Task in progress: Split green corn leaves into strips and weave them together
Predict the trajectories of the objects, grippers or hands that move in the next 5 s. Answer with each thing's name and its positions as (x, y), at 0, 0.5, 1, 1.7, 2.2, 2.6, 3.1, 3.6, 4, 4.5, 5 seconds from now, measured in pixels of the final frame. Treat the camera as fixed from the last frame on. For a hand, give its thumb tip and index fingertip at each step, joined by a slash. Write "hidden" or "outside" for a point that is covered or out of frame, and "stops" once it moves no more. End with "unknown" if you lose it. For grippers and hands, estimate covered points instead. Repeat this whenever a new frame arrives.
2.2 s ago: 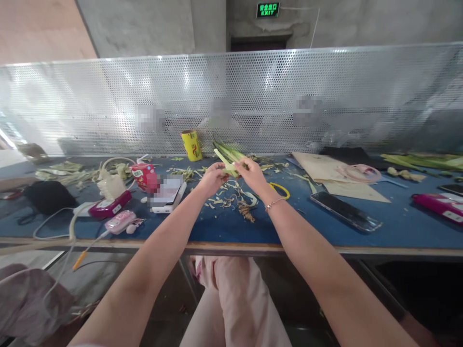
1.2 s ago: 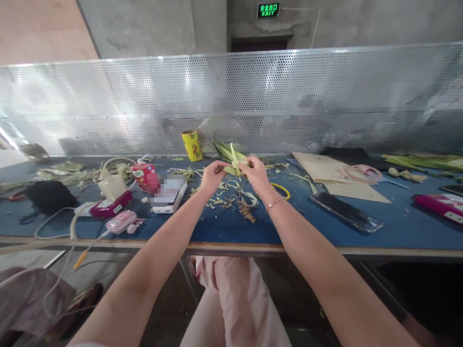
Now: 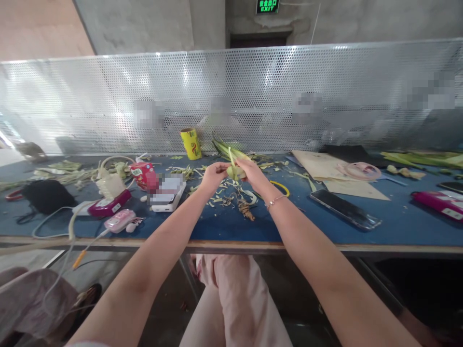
woven green corn leaf strips: (234, 173) (239, 168) (239, 169) (250, 170) (243, 174) (242, 177) (245, 175) (246, 172) (248, 168) (247, 170) (239, 177)
left hand: (234, 172)/(230, 167) (231, 173)/(230, 168) (230, 166)/(226, 173) (239, 180)/(234, 183) (236, 180)/(235, 176) (239, 189)/(237, 181) (235, 182)/(234, 179) (233, 182)/(236, 181) (233, 179)/(237, 177) (237, 177)/(232, 172) (236, 179)/(237, 176)

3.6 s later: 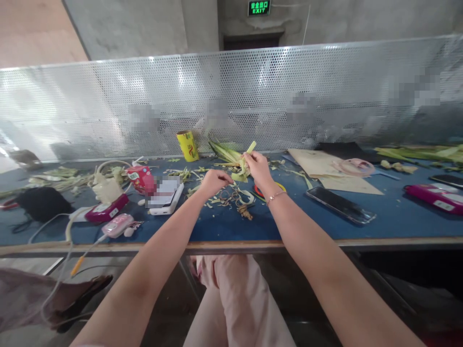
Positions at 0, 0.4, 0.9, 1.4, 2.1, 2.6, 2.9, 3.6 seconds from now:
woven green corn leaf strips: (242, 173) (243, 168) (243, 170) (235, 178) (226, 175) (226, 176) (230, 172) (233, 168)
left hand: (230, 183)/(232, 182) (229, 179)/(234, 178) (233, 177)/(228, 172) (233, 179)/(234, 177) (223, 166)/(221, 172) (223, 164)/(222, 171) (226, 164)/(224, 171) (218, 162)/(219, 168)
right hand: (244, 151)/(243, 159) (254, 149)/(250, 155) (250, 150)/(247, 157) (234, 159)/(234, 165) (230, 162)/(228, 171) (229, 162)/(235, 172) (236, 157)/(239, 168) (243, 155)/(250, 166)

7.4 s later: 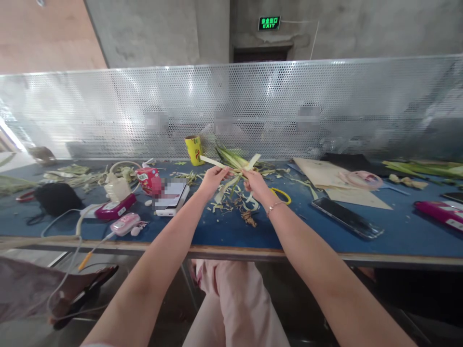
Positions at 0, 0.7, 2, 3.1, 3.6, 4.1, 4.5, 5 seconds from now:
woven green corn leaf strips: (237, 173) (241, 182) (227, 177) (235, 178) (235, 179) (236, 178) (235, 179) (232, 181)
left hand: (231, 167)/(229, 174) (237, 186)/(231, 190) (223, 172)/(223, 172) (235, 179)/(231, 184) (236, 183)/(233, 189) (236, 184)/(232, 182) (237, 186)/(237, 182) (232, 182)/(233, 178)
right hand: (240, 168)/(246, 176) (238, 170)/(244, 176) (227, 183)/(222, 181) (240, 168)/(239, 179) (243, 168)/(235, 173) (238, 174)/(234, 176) (237, 175)/(240, 180) (240, 175)/(239, 173)

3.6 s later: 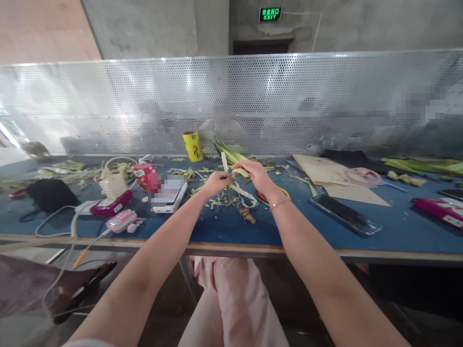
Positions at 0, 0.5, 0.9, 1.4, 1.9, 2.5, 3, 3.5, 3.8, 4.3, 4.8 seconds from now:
left hand: (234, 179)/(231, 185) (235, 181)/(231, 178) (236, 183)/(236, 178) (231, 178)/(232, 175) (234, 185)/(235, 181) (236, 187)/(236, 183) (234, 171)/(230, 182) (243, 182)/(235, 187) (239, 176)/(232, 176) stops
right hand: (242, 164)/(234, 169) (237, 170)/(233, 172) (235, 171)/(239, 177) (239, 172)/(237, 169) (235, 171)/(234, 180) (232, 173)/(235, 178) (235, 169)/(234, 171) (237, 162)/(232, 162) (238, 163)/(239, 171) (236, 171)/(245, 178) (238, 165)/(241, 177)

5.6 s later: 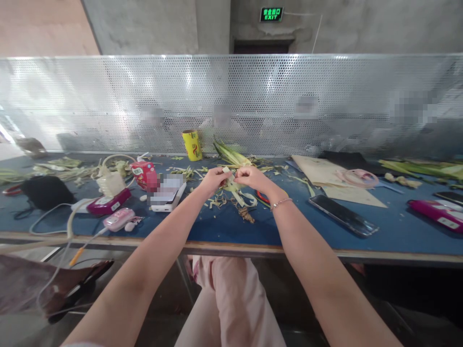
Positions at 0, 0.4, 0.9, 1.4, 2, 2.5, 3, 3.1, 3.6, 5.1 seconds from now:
left hand: (235, 172)/(229, 176) (234, 174)/(227, 181) (235, 182)/(231, 178) (235, 182)/(229, 177) (232, 179)/(228, 175) (234, 177)/(231, 175) (230, 177)/(230, 173) (230, 177)/(230, 173) (227, 170)/(226, 172) (224, 166)/(221, 172)
right hand: (234, 180)/(242, 182) (237, 181)/(240, 181) (237, 178)/(239, 175) (240, 179)/(239, 175) (237, 178)/(239, 172) (236, 178)/(239, 172) (232, 169)/(233, 176) (231, 169)/(233, 177) (236, 163)/(234, 172) (244, 157)/(237, 164)

